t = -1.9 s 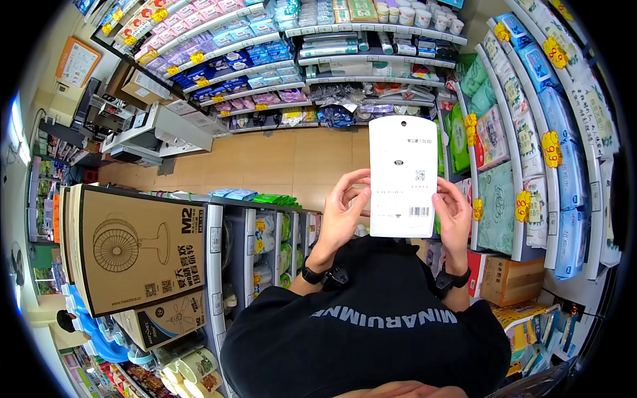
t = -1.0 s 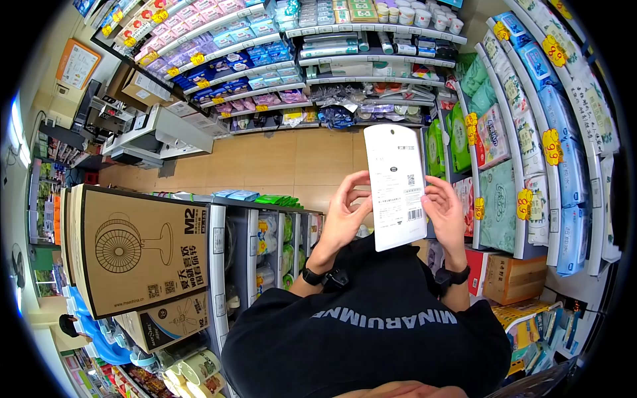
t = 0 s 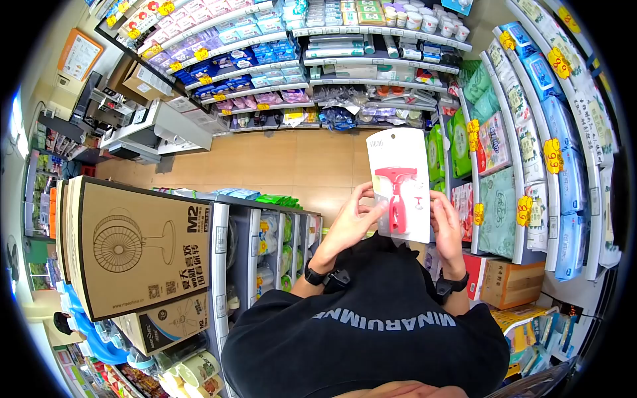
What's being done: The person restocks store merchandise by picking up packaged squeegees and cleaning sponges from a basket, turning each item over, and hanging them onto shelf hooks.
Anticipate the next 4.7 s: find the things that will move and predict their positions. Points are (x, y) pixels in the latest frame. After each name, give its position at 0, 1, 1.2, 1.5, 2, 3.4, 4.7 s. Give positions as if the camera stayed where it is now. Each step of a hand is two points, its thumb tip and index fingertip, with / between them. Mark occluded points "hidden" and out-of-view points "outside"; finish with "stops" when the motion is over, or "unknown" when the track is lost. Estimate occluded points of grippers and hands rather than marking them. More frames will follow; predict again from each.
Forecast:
red squeegee on white card: (400, 185) (353, 103) (343, 76) (338, 50) (321, 29) outside outside
left hand: (388, 207)/(375, 185) (336, 123)/(331, 113) (327, 94)/(321, 86) (319, 66)/(312, 59) (306, 43)/(300, 39) outside outside
right hand: (434, 201)/(420, 195) (388, 125)/(384, 109) (378, 92)/(372, 81) (369, 64)/(363, 53) (349, 38)/(346, 32) outside outside

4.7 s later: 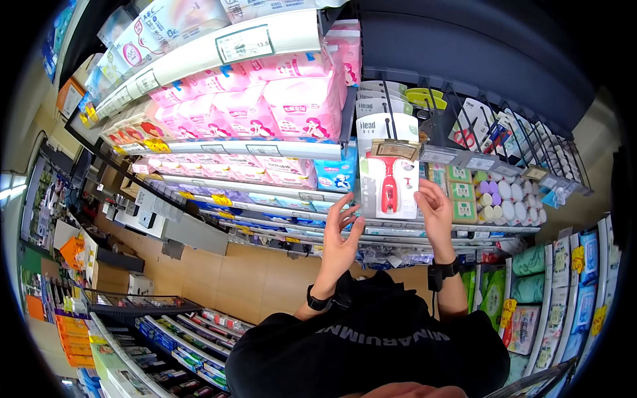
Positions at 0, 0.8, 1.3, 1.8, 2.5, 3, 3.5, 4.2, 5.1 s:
red squeegee on white card: (388, 169) (386, 145) stops
left hand: (363, 219)/(352, 195) (385, 230)/(383, 209) (467, 280)/(476, 261) (510, 358)/(513, 356) outside unknown
right hand: (416, 195)/(416, 181) (414, 188)/(418, 174) (486, 290)/(501, 275) outside/(508, 397) outside unknown

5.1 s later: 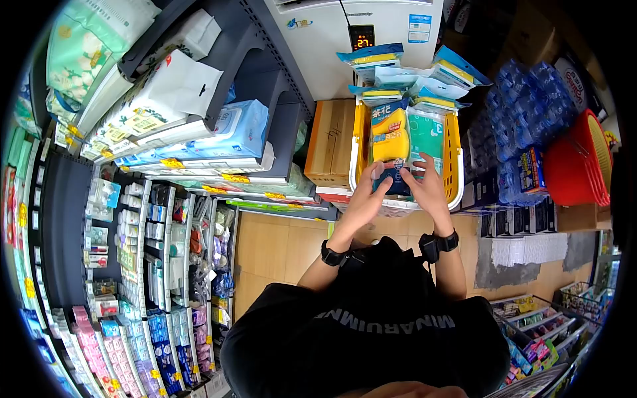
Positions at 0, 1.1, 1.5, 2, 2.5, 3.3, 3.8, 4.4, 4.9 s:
blue and yellow sponge pack: (390, 146) (392, 144) (363, 168) (291, 213) (220, 263) (187, 314) (185, 315) (185, 317) (194, 317)
left hand: (389, 180)/(380, 164) (360, 185)/(351, 170) (325, 191)/(330, 181) (261, 259)/(262, 249) (218, 309)/(213, 297) (190, 342)/(187, 335) (188, 341)/(185, 335) (188, 344)/(186, 338) (194, 343)/(188, 336)
right hand: (403, 171)/(422, 154) (418, 163)/(420, 146) (394, 200)/(394, 172) (311, 254)/(305, 226) (246, 288)/(234, 271) (195, 318)/(188, 311) (189, 317)/(184, 310) (191, 320)/(186, 314) (197, 321)/(187, 309)

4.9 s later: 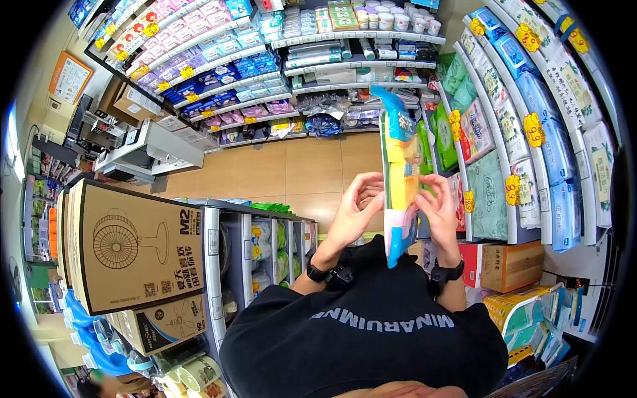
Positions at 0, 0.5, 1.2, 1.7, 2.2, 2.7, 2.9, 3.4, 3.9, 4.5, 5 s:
blue and yellow sponge pack: (400, 175) (406, 184) (408, 171) (410, 170) (411, 172) (409, 173) (407, 174) (405, 175) (407, 178) (405, 189) (399, 190)
left hand: (383, 196)/(382, 178) (398, 206)/(388, 180) (379, 191)/(377, 177) stops
right hand: (418, 197)/(427, 177) (416, 205)/(417, 186) (431, 198)/(435, 178) (434, 197)/(437, 178) (436, 197)/(440, 177) (436, 200)/(442, 178) (435, 201)/(441, 179) (431, 203)/(439, 180) (431, 206)/(438, 183) (418, 212)/(425, 190) (421, 213)/(420, 196)

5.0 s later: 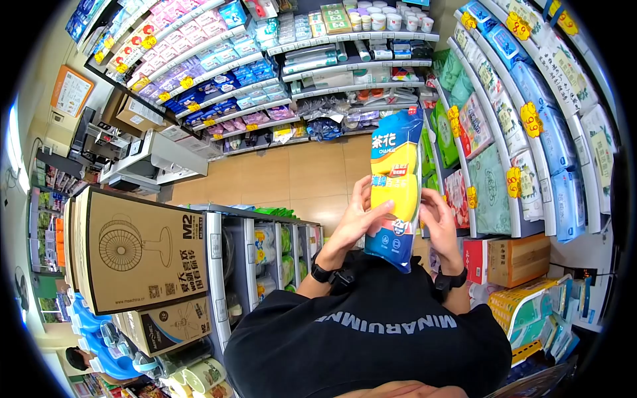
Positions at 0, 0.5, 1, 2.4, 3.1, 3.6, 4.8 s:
blue and yellow sponge pack: (394, 187) (397, 173) (414, 140) outside outside outside outside
left hand: (390, 203)/(374, 176) (376, 190)/(368, 167) (394, 160)/(385, 142) (437, 15)/(429, 6) outside outside outside
right hand: (418, 209)/(416, 192) (422, 200)/(427, 182) (430, 198)/(434, 179) (466, 27)/(470, 20) outside unknown

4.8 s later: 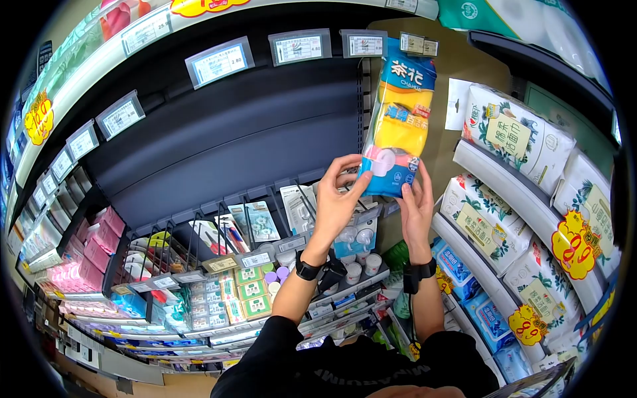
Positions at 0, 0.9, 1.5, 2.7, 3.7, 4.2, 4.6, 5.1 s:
blue and yellow sponge pack: (400, 119) (372, 113) (363, 105) stops
left hand: (370, 176)/(361, 160) (346, 188)/(337, 171) (319, 215)/(312, 197) outside outside unknown
right hand: (405, 185)/(418, 162) (392, 157)/(399, 146) (385, 152)/(394, 147) outside/(416, 383) unknown

